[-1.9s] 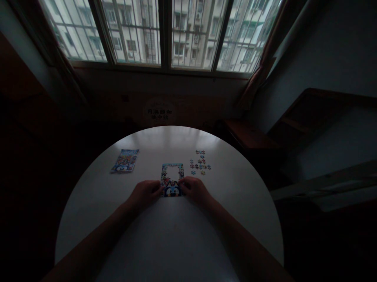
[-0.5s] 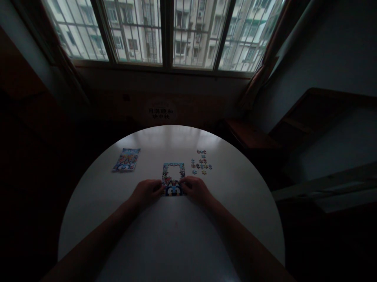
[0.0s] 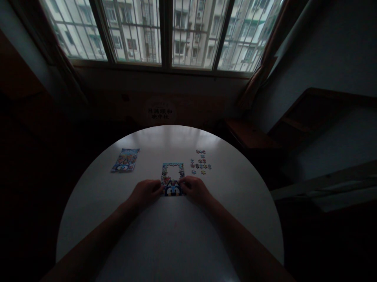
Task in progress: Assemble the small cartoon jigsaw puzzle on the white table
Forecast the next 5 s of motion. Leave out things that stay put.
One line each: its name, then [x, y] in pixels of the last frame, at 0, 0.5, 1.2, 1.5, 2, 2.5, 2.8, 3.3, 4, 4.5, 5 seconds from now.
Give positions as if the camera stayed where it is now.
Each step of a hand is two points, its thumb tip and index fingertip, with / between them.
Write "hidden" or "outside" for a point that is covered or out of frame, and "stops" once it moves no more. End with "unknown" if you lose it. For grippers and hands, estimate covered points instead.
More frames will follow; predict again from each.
small jigsaw puzzle piece: [197, 166] [197, 166] [197, 166] [198, 167] [199, 172] [199, 176] [198, 174] [186, 176] [183, 177] [174, 174] [174, 178]
right hand: [182, 185]/[178, 183] [182, 185]/[178, 183] [199, 170]/[198, 166] [199, 171]/[198, 169] [198, 175]/[199, 174] [199, 177]/[200, 177] [197, 177]/[195, 173] [188, 177]/[188, 175] [185, 177]/[185, 176] [178, 174]/[174, 173] [177, 178]/[174, 178]

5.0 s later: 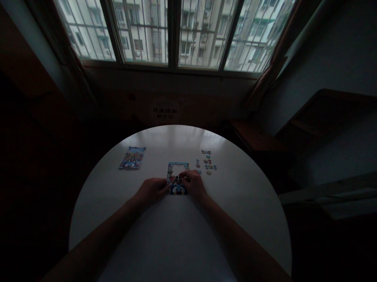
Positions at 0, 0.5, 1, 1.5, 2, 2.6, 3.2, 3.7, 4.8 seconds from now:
right hand: [182, 178]/[179, 177] [182, 178]/[179, 177] [181, 179]/[177, 177] [179, 181]/[174, 180] [188, 176]/[184, 173] [184, 178]/[183, 176] [184, 178]/[183, 176] [184, 178]/[182, 176] [191, 176]/[188, 172]

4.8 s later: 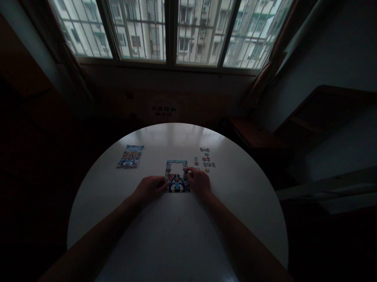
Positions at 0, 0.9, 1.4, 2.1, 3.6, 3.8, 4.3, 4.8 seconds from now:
right hand: [190, 174]/[186, 170] [189, 174]/[186, 171] [188, 174]/[186, 171] [189, 174]/[186, 171] [177, 183]/[173, 179] stops

